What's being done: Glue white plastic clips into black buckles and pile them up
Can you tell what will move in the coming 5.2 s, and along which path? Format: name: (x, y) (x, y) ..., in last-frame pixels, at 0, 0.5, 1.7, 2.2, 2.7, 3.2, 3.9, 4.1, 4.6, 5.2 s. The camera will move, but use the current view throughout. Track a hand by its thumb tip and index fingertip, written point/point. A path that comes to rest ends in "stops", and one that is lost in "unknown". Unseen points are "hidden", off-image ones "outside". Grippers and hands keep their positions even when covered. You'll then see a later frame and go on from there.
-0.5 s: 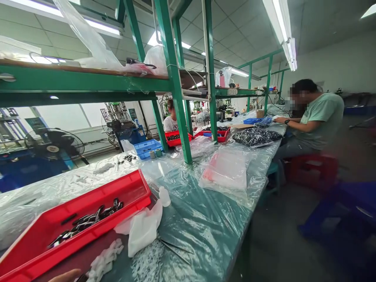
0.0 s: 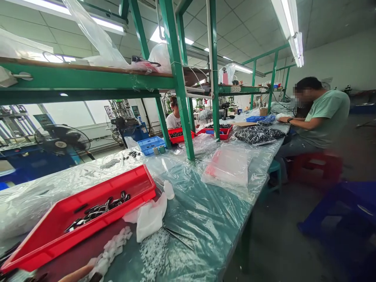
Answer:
translucent glue bottle: (169, 190) (169, 190) (169, 190) (169, 190) (169, 190) (175, 195) (122, 279) (123, 281) outside outside

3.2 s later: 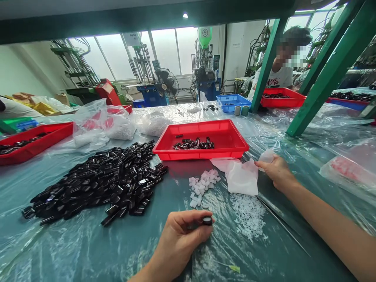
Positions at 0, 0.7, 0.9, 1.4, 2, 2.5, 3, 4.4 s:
black plastic buckle: (206, 221) (217, 234) (218, 235) (219, 237) (218, 237) (220, 237) (221, 239) (221, 240)
translucent glue bottle: (267, 159) (228, 206) (228, 208) (228, 213) (228, 216) stops
left hand: (217, 226)/(216, 219) (227, 245)/(226, 244) (227, 246)/(227, 246) (229, 249)/(225, 254) (228, 250)/(228, 251) (230, 251)/(229, 255) (230, 254)/(228, 259) (231, 252)/(230, 255)
right hand: (256, 154)/(255, 153) (237, 199)/(215, 191) (235, 205)/(216, 194) (233, 210)/(215, 200) (235, 211)/(216, 205) stops

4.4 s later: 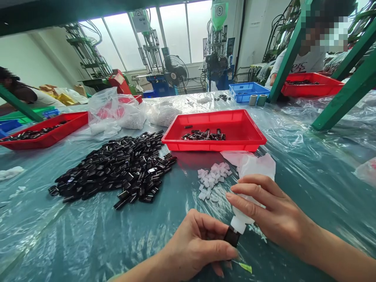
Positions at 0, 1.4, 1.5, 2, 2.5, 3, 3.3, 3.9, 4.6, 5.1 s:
black plastic buckle: (232, 237) (220, 221) (220, 221) (219, 218) (222, 225) (222, 220) (225, 227) (226, 229) (222, 226) (222, 227)
translucent glue bottle: (243, 214) (286, 155) stops
small white plastic clip: hidden hidden hidden hidden hidden hidden (230, 204) (228, 220) (223, 219) (222, 220)
left hand: (244, 252)/(242, 253) (213, 200)/(229, 221) (212, 200)/(229, 220) (220, 211)/(228, 220) (233, 238)/(235, 228) (232, 232)/(232, 230) (237, 239)/(235, 239) (238, 241)/(238, 245) (228, 233)/(230, 246) (227, 237)/(231, 250)
right hand: (248, 207)/(229, 200) (279, 145)/(284, 139) (275, 145)/(304, 129) (251, 180)/(250, 186) (229, 203)/(217, 202) (227, 204)/(224, 214) (228, 209)/(224, 195) (229, 223)/(226, 223) (232, 220)/(221, 229) (231, 222)/(220, 233)

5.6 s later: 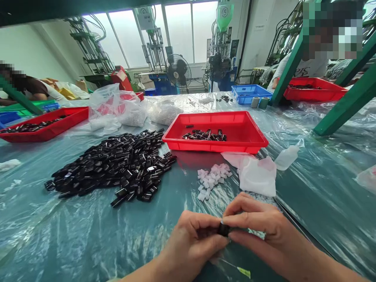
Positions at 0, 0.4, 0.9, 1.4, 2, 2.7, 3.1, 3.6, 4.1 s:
black plastic buckle: (223, 230) (220, 224) (220, 224) (228, 236) (229, 245) (229, 250) (215, 207) hidden hidden
small white plastic clip: hidden hidden hidden (232, 232) (235, 242) (235, 248) hidden hidden hidden
left hand: (231, 239)/(235, 247) (228, 222)/(229, 231) (215, 199)/(228, 225) (238, 249)/(238, 242) (236, 255)/(239, 261) (235, 262)/(242, 269) (227, 215)/(228, 216) (212, 126)/(211, 128) (116, 147)/(112, 144)
right hand: (232, 232)/(220, 235) (255, 212)/(261, 228) (252, 219)/(262, 234) (238, 224)/(247, 232) (234, 237)/(240, 243) (234, 253)/(236, 250) (230, 204)/(228, 215) (225, 226)/(228, 233) (224, 227)/(228, 241)

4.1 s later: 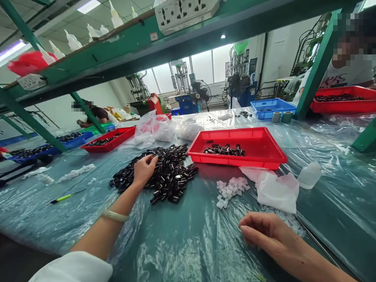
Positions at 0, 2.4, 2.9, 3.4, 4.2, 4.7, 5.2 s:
black plastic buckle: hidden hidden (206, 209) (226, 216) (235, 221) stops
right hand: (239, 225)/(243, 240) (243, 225)/(250, 239) (245, 219)/(250, 234) (246, 225)/(238, 214) (243, 231)/(230, 209) (243, 236)/(230, 212) (244, 234)/(230, 213)

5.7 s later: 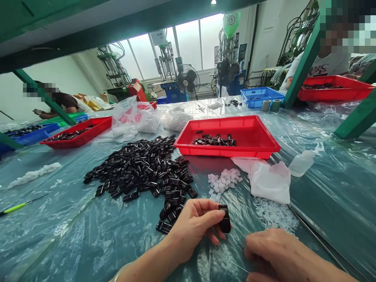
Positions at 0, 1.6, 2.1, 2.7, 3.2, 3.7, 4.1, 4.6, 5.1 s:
translucent glue bottle: (301, 164) hidden (254, 210) (252, 214) (254, 217) (255, 219) (253, 216) (256, 220) (254, 219)
black plastic buckle: (224, 219) (231, 228) (237, 237) (239, 241) (239, 242) (239, 242) (240, 242) (240, 243) (242, 245)
left hand: (229, 210)/(226, 216) (241, 230)/(234, 227) (247, 239)/(240, 238) (250, 246)/(241, 242) (249, 248)/(244, 244) (248, 246)/(244, 244) (249, 247)/(243, 246) (249, 248)/(246, 246) (251, 251)/(245, 252)

